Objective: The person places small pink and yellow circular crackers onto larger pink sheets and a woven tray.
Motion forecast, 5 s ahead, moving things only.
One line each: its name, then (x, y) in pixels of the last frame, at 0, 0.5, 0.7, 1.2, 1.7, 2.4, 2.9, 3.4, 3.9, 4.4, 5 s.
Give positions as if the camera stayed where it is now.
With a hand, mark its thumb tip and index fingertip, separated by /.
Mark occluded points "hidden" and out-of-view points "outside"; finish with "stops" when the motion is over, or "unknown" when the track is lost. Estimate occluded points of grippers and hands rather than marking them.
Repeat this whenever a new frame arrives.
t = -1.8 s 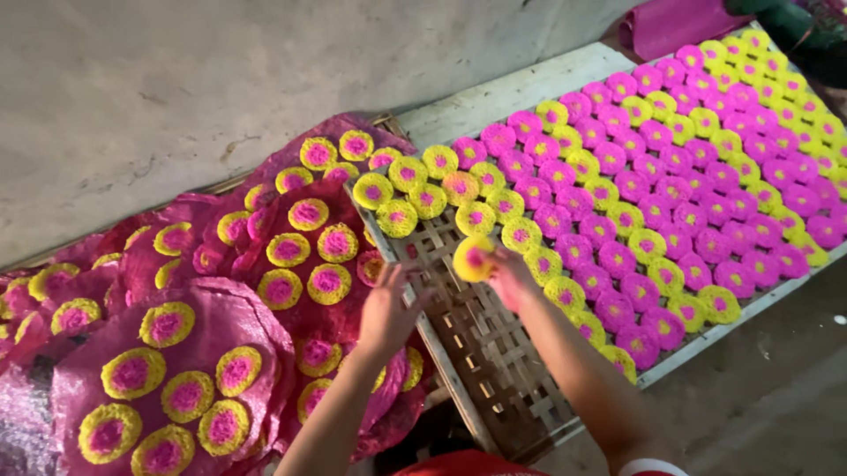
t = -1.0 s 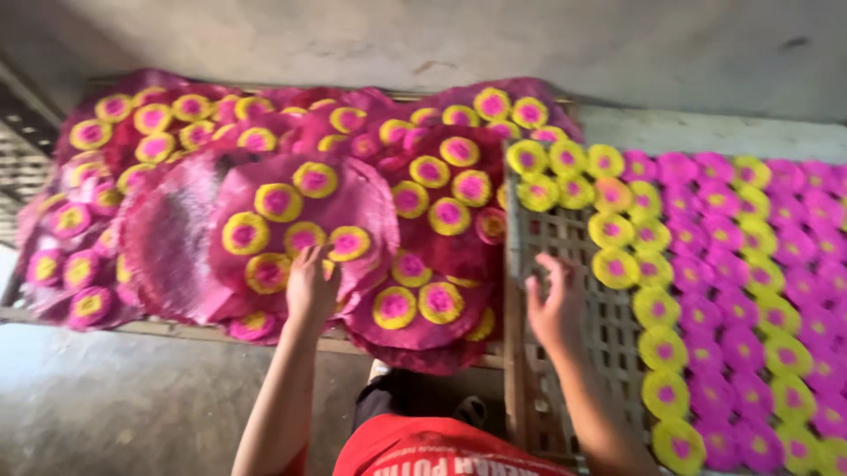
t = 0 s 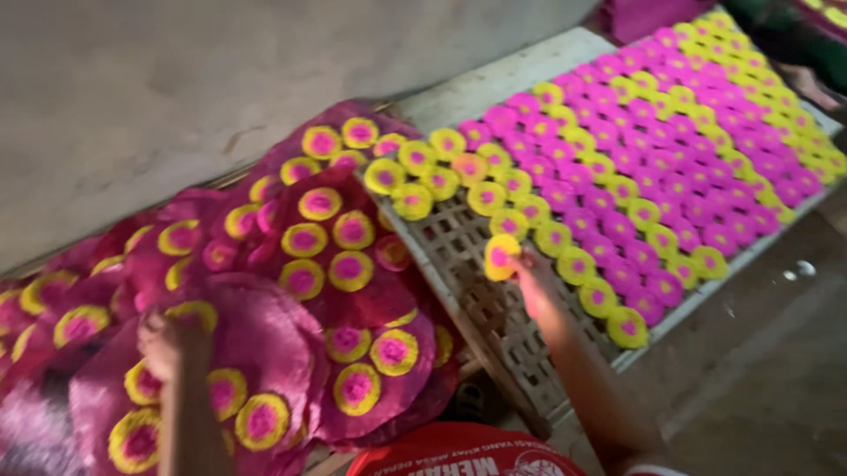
yellow cracker with pink center: (502, 257) (531, 255) (539, 241) stops
yellow cracker with pink center: (192, 317) (250, 303) (430, 264) (550, 274) (562, 265) stops
yellow cracker with pink center: (146, 381) (146, 381) (146, 381) (146, 381) (146, 381) (182, 348) (481, 262) (604, 297) (597, 301) stops
yellow cracker with pink center: (138, 440) (138, 440) (138, 440) (138, 440) (165, 417) (183, 426) (307, 314) (566, 301) (650, 310) (638, 316) (608, 328)
yellow cracker with pink center: (262, 420) (262, 420) (262, 420) (262, 420) (262, 420) (262, 420) (262, 420) (262, 420) (262, 420) (262, 420) (312, 407)
left hand: (195, 304)/(158, 303) (254, 291)/(241, 291) (426, 257)/(434, 262) (511, 275)/(504, 255) (162, 417)/(136, 411) (146, 443)/(131, 438) (316, 323)/(315, 307) (583, 296)/(581, 284) (636, 293)/(629, 267) (314, 369)/(284, 354) (304, 412)/(294, 385)
right hand: (508, 254)/(509, 253) (549, 254)/(570, 230) (530, 273)/(499, 273) (561, 273)/(567, 267) (382, 303)/(375, 287) (186, 345)/(189, 340) (486, 266)/(487, 255) (608, 298)/(624, 284) (665, 312)/(655, 300) (639, 317)/(661, 295) (372, 380)/(362, 375)

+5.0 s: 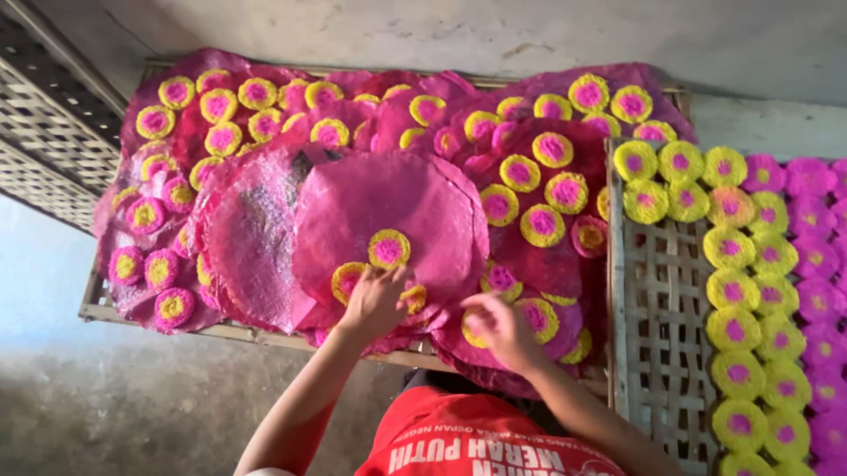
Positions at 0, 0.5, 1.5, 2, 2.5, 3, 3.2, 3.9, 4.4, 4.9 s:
yellow cracker with pink center: (412, 299) (599, 247) (673, 244) stops
yellow cracker with pink center: (388, 249) (368, 254) (557, 265) (622, 245) (635, 241) stops
yellow cracker with pink center: (351, 282) (351, 282) (351, 282) (347, 288) (357, 303) (598, 292) (659, 295) (678, 281) stops
round pink plastic sheet: (388, 238) (388, 238) (388, 238) (388, 238) (388, 238) (388, 238) (368, 244) (221, 240) (215, 235) (237, 220)
yellow cracker with pink center: hidden hidden hidden hidden hidden hidden hidden (426, 223) (413, 218) (490, 219)
left hand: (404, 297)/(411, 272) (383, 261)/(363, 227) (546, 284)/(532, 257) (340, 267)/(334, 255) (354, 308)/(350, 296) (374, 258)/(343, 230) (328, 246)/(279, 230) (147, 258)/(140, 257) (295, 209)/(289, 196) (349, 188)/(334, 181)
right hand: (470, 317)/(464, 307) (603, 248)/(602, 243) (570, 267)/(565, 253) (625, 244)/(642, 225) (471, 313)/(467, 300) (621, 286)/(619, 274) (674, 289)/(685, 278) (511, 236)/(515, 222) (408, 227)/(419, 214) (520, 210)/(515, 209)

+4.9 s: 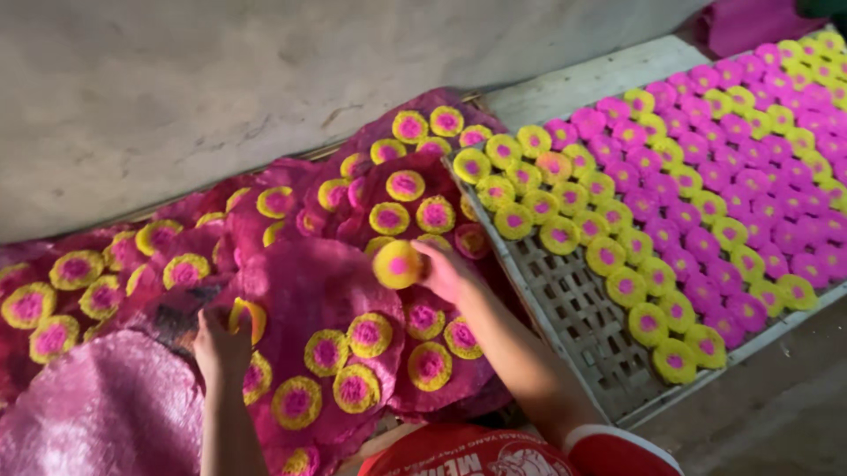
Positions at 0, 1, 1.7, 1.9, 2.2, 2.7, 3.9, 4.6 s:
yellow cracker with pink center: (397, 264) (538, 243) (538, 243) (538, 243) (538, 243) (538, 243) (549, 240) (546, 242)
yellow cracker with pink center: (246, 320) (508, 274) (584, 263) (593, 260) stops
yellow cracker with pink center: (466, 336) (466, 336) (466, 336) (466, 336) (466, 336) (524, 313) (562, 275) (562, 275)
yellow cracker with pink center: (429, 366) (429, 366) (429, 366) (429, 366) (429, 366) (429, 366) (441, 365) (500, 294)
left hand: (246, 311)/(226, 313) (523, 277)/(511, 256) (438, 314)/(431, 291) (437, 316)/(433, 298) (468, 328)/(455, 313) (529, 340)/(510, 314) (442, 367)/(433, 354) (516, 305)/(505, 292)
right hand: (417, 243)/(412, 244) (552, 257)/(536, 252) (588, 263)/(598, 245) (597, 263)/(610, 239) (565, 281)/(570, 263) (546, 311)/(526, 306) (549, 238)/(551, 230) (541, 280)/(524, 284)

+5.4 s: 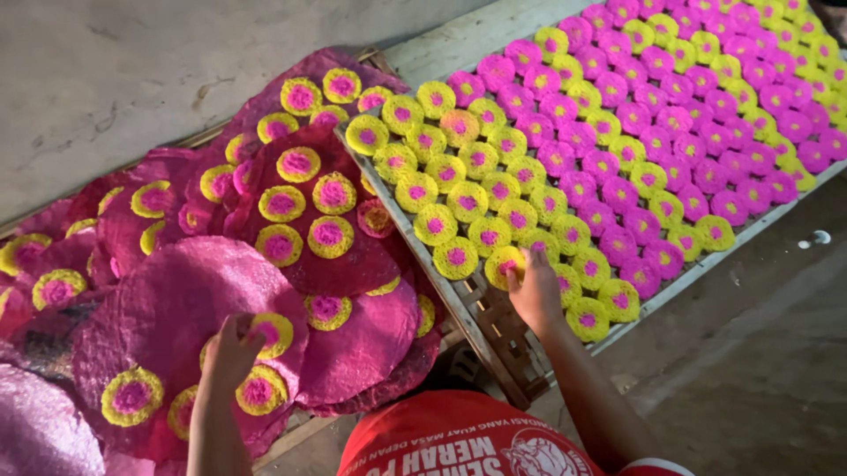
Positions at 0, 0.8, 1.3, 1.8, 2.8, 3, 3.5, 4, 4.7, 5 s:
yellow cracker with pink center: (269, 335) (537, 305) (548, 295) (537, 298) stops
yellow cracker with pink center: (212, 354) (241, 335) (251, 334) (217, 378) (293, 362) (408, 331) (553, 330) (559, 338) stops
yellow cracker with pink center: (261, 390) (261, 390) (261, 390) (261, 390) (261, 390) (261, 390) (258, 359) (288, 362) (479, 291) (478, 303)
yellow cracker with pink center: (132, 397) (132, 397) (132, 397) (132, 397) (132, 397) (132, 397) (132, 397) (132, 397) (133, 378) (143, 385)
left hand: (263, 332)/(246, 319) (278, 349)/(251, 319) (255, 338)/(241, 311) (214, 385)/(217, 356) (294, 385)/(282, 351) (263, 367)/(233, 339) (248, 348)/(232, 330) (293, 364)/(285, 345) (129, 371)/(76, 367) (130, 380)/(105, 365)
right hand: (511, 269)/(524, 247) (542, 302)/(542, 284) (545, 298)/(564, 275) (353, 343)/(347, 326) (318, 342)/(300, 346) (425, 327)/(421, 315) (555, 333)/(576, 318) (446, 363)/(435, 342) (483, 282)/(493, 263) (487, 283)/(494, 264)

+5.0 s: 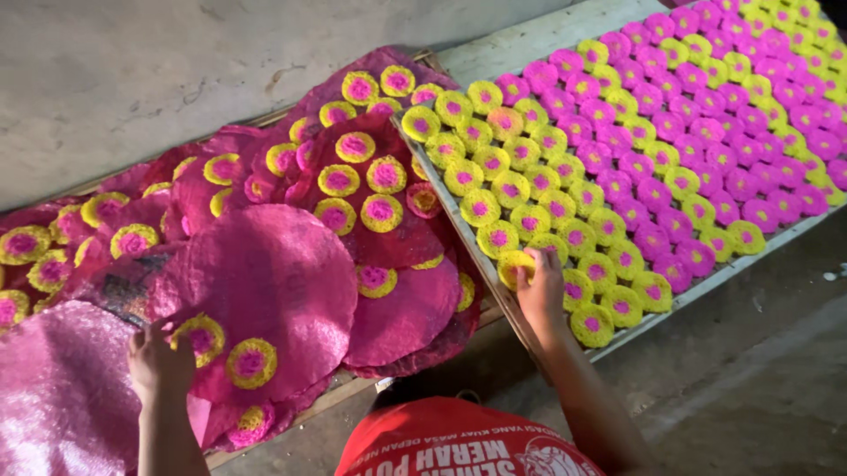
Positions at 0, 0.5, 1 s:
yellow cracker with pink center: (517, 270) (473, 273) (473, 273)
yellow cracker with pink center: (197, 340) (187, 362) (250, 353)
left hand: (183, 336)/(163, 320) (177, 363)/(169, 343) (256, 353)/(247, 339)
right hand: (519, 266)/(527, 248) (475, 262)/(479, 245) (365, 333)/(351, 335)

